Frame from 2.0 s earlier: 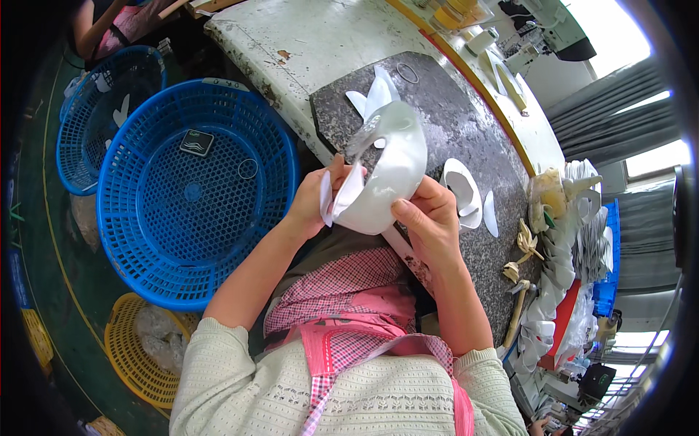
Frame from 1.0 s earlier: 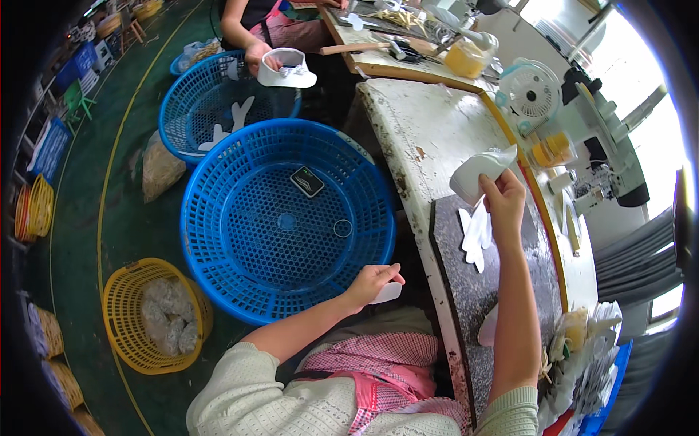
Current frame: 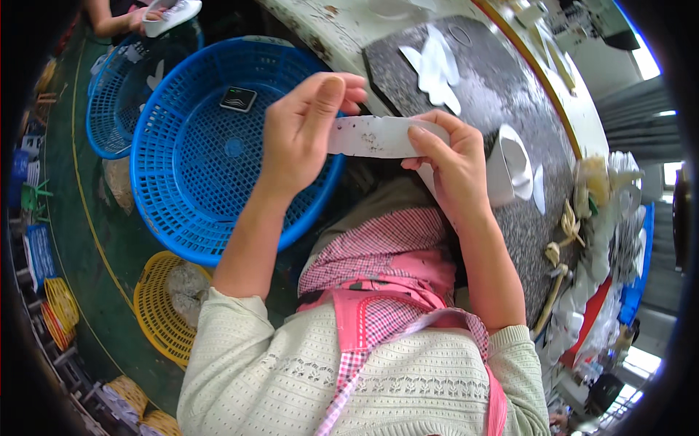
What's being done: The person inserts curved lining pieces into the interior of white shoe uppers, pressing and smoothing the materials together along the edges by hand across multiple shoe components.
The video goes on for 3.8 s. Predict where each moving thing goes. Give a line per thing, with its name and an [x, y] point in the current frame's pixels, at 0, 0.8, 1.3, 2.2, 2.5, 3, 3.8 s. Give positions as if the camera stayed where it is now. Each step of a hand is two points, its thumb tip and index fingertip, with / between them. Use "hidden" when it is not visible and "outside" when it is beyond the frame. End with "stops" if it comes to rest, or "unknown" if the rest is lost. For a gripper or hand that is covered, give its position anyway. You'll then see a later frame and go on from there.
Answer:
smudged white curved lining piece: [384, 136] [450, 199] [448, 216] [445, 247] [451, 242] [462, 243] [501, 227]
left hand: [342, 82]/[360, 87] [383, 133]/[382, 143] [438, 201]/[433, 196] [427, 188]/[422, 199] [403, 220]/[384, 215] [448, 250]/[455, 231] [487, 228]/[481, 216]
right hand: [413, 128]/[403, 128] [485, 193]/[476, 190] [466, 212]/[464, 204] [469, 239]/[465, 232] [470, 237]/[467, 231] [476, 244]/[471, 231] [488, 232]/[488, 221]

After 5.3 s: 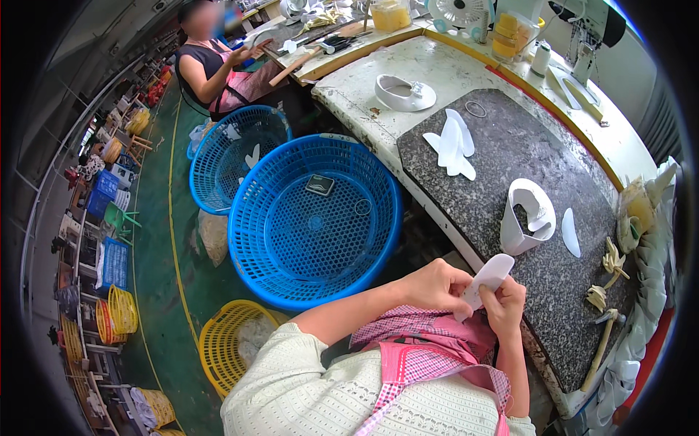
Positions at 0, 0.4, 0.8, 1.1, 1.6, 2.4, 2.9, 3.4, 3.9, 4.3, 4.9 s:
smudged white curved lining piece: [484, 284] [508, 285] [512, 288] [520, 283] [519, 287] [522, 291] [519, 281] [518, 272] [522, 280] [527, 276] [516, 277]
left hand: [463, 302]/[477, 292] [474, 301]/[497, 286] [483, 299]/[492, 294] [488, 302]/[495, 295] [488, 300]/[494, 305] [462, 303]/[478, 296] [491, 298]/[487, 302] [495, 286]/[485, 292] [501, 285]/[481, 289] [503, 287]/[489, 286] [492, 285]/[477, 285]
right hand: [484, 286]/[482, 282] [505, 285]/[502, 278] [512, 287]/[510, 278] [518, 283]/[517, 273] [517, 288]/[515, 279] [523, 287]/[521, 280] [508, 283]/[513, 276] [510, 289]/[513, 272] [514, 292]/[509, 283] [517, 285]/[511, 281] [509, 287]/[498, 297]

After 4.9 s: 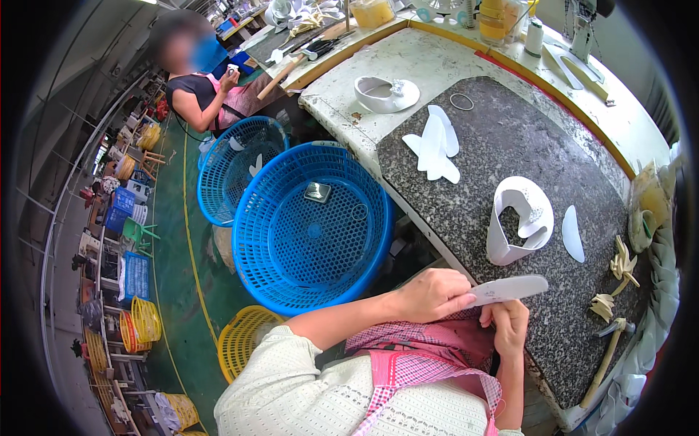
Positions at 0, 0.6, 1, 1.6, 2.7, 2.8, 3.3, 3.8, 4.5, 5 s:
white shoe upper with rhinestone bow: [232, 71] [232, 71] [232, 71] [232, 71] [232, 71] [232, 71] [334, 78] [339, 56] [444, 228] [488, 291]
smudged white curved lining piece: [502, 290] [458, 293] [485, 292] [506, 222] [649, 315] [655, 314] [587, 266] [512, 219] [511, 255] [509, 287]
white shoe upper with rhinestone bow: [387, 94] [387, 94] [384, 93] [481, 146] [652, 306] stops
left hand: [472, 300]/[457, 299] [245, 89]/[239, 90] [373, 106]/[373, 92] [450, 189]/[448, 180] [478, 240]/[485, 234] [434, 176]/[438, 168] [320, 89]/[322, 77] [366, 97]/[363, 94] [479, 235]/[479, 237] [474, 262]/[481, 243]
right hand: [497, 300]/[484, 310] [462, 294]/[456, 289] [477, 294]/[471, 283] [485, 210]/[496, 181] [643, 318]/[652, 313] [651, 312]/[659, 306] [576, 255]/[581, 234] [484, 222]/[488, 192] [494, 236]/[497, 221] [549, 238]/[530, 218]

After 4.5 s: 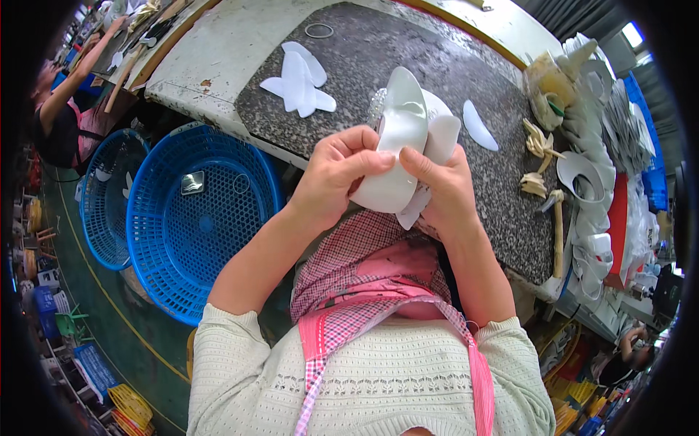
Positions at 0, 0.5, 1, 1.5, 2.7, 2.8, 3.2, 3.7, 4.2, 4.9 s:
white shoe upper with rhinestone bow: [395, 142] [430, 153] [414, 144] [415, 144] [407, 151] [409, 147] [429, 119] [416, 141] [394, 150] [402, 142]
smudged white curved lining piece: [433, 163] [440, 197] [436, 200] [432, 205] [440, 188] [441, 190] [453, 205] [452, 211] [409, 246] [422, 241]
left hand: [387, 154]/[387, 156] [396, 185]/[394, 162] [351, 99]/[400, 134] [387, 142]/[396, 131] [382, 182]/[380, 163] [385, 184]/[381, 165] [388, 181]/[391, 166] [333, 124]/[326, 77] [344, 65]/[346, 89] [362, 58]/[359, 69]
right hand: [406, 149]/[400, 132] [468, 134]/[436, 120] [473, 130]/[442, 123] [486, 139]/[444, 125] [467, 155]/[446, 132] [467, 162]/[447, 134] [469, 203]/[471, 161] [464, 214]/[473, 186] [441, 234]/[435, 214] [463, 201]/[437, 202]

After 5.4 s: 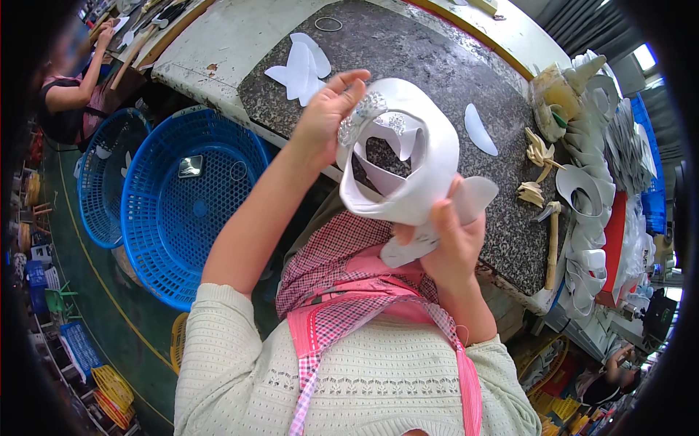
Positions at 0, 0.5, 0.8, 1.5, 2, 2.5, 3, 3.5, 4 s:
white shoe upper with rhinestone bow: [400, 150] [244, 175] [285, 178] [290, 178] [289, 179] [279, 182] [274, 179] [372, 138] [396, 142]
smudged white curved lining piece: [437, 223] [294, 284] [337, 265] [344, 253] [327, 268] [301, 271] [306, 272] [406, 245] [402, 252]
left hand: [359, 84]/[369, 78] [328, 60]/[392, 70] [277, 85]/[329, 94] [271, 97]/[312, 102] [278, 98]/[319, 104] [275, 100]/[318, 99] [252, 99]/[299, 92] [310, 84]/[333, 86] [370, 89]/[375, 83]
right hand: [441, 204]/[423, 187] [306, 264]/[298, 249] [345, 249]/[329, 232] [344, 240]/[332, 225] [330, 248]/[314, 228] [292, 261]/[270, 236] [307, 257]/[298, 241] [438, 177]/[418, 182] [445, 182]/[424, 175]

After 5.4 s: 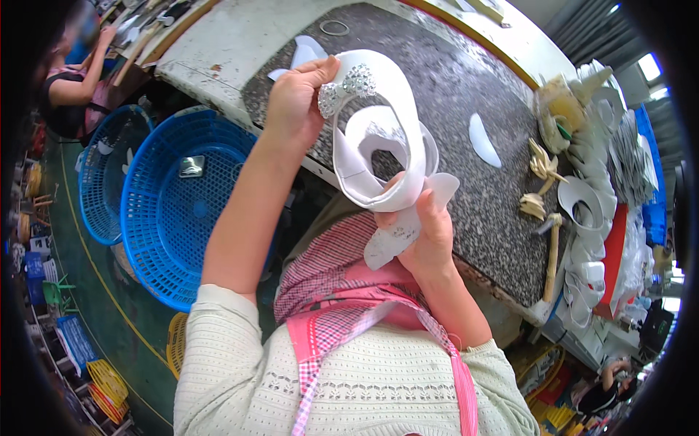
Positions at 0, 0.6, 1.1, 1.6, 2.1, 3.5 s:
white shoe upper with rhinestone bow: [376, 129] [323, 59] [313, 68] [356, 73] [397, 50] [352, 66]
smudged white curved lining piece: [406, 223] [377, 186] [360, 229] [368, 220] [389, 169] [459, 227]
left hand: [332, 54]/[345, 59] [271, 31]/[306, 25] [301, 38]/[344, 23] [333, 35]/[351, 33] [389, 129]/[337, 60] [476, 426]/[437, 427]
right hand: [438, 188]/[398, 177] [382, 143]/[360, 130] [402, 161]/[373, 181] [410, 150]/[382, 140] [433, 122]/[394, 108] [457, 210]/[448, 193]

